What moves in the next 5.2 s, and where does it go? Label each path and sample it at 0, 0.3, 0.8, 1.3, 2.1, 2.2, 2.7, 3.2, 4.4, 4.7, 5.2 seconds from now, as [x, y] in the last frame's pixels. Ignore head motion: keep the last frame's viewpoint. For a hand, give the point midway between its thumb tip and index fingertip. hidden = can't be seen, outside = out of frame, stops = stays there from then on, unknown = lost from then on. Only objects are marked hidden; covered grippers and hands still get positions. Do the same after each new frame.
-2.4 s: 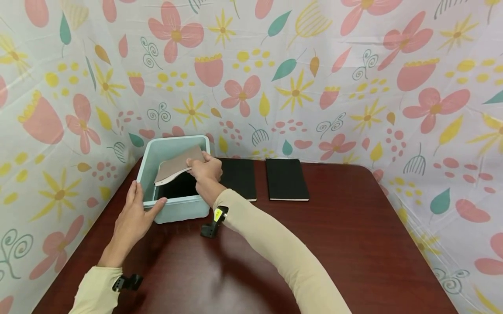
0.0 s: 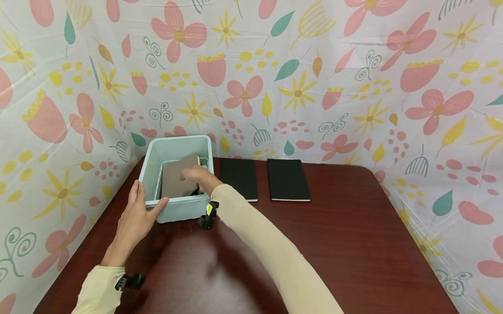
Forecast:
right hand: [192, 176] [191, 186] [190, 174] [215, 158] [299, 158] [303, 162] [313, 179] [311, 191] [308, 197] [309, 194] [310, 189]

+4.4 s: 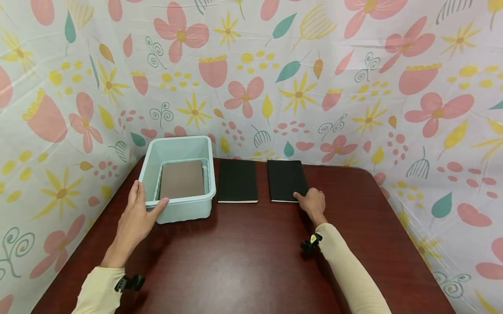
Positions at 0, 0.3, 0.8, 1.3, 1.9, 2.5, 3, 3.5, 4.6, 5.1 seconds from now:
black notebook: [287, 181] [287, 180] [287, 178] [287, 179] [287, 180] [286, 179] [287, 178] [290, 177] [287, 158] [252, 146]
right hand: [308, 198] [309, 195] [310, 190] [310, 189] [310, 184] [309, 183] [310, 182] [314, 180] [318, 165] [287, 149]

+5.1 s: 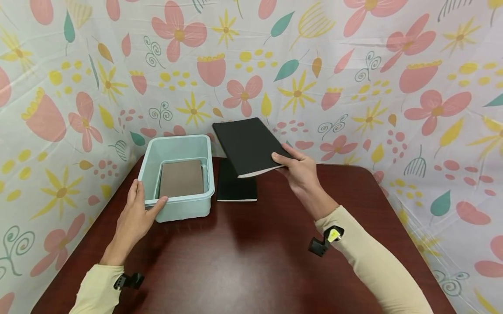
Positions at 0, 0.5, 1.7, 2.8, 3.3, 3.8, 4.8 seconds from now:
black notebook: [251, 147] [205, 152] [180, 169] [178, 171] [180, 171] [178, 174] [180, 178]
right hand: [286, 150] [240, 149] [204, 158] [199, 165] [200, 172] [192, 176] [215, 152]

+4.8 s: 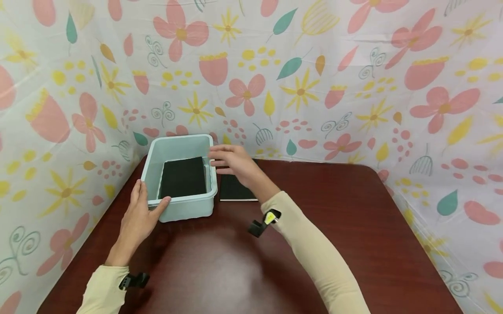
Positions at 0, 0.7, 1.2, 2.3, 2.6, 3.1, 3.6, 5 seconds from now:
black notebook: [237, 183] [237, 183] [237, 183] [237, 183] [237, 183] [239, 178] [239, 177] [247, 169]
right hand: [218, 152] [263, 178] [261, 195] [260, 194] [262, 191] [263, 189] [263, 184] [273, 177]

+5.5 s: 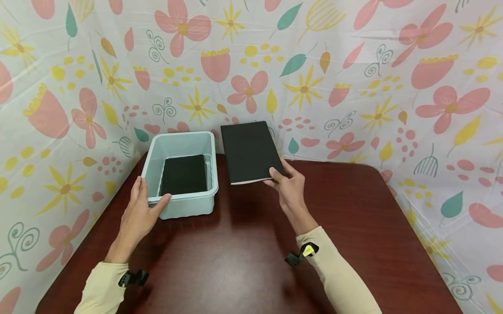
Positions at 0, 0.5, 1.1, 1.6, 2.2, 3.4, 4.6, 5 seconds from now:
black notebook: [251, 152] [225, 141] [199, 149] [188, 156] [183, 163] [179, 167] [180, 172] [180, 175]
right hand: [282, 162] [261, 148] [229, 148] [216, 152] [208, 156] [202, 160] [198, 167] [203, 162]

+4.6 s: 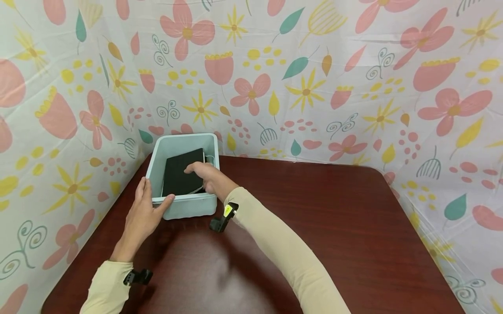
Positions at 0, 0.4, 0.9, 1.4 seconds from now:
right hand: [201, 168] [206, 163] [234, 153] [288, 164]

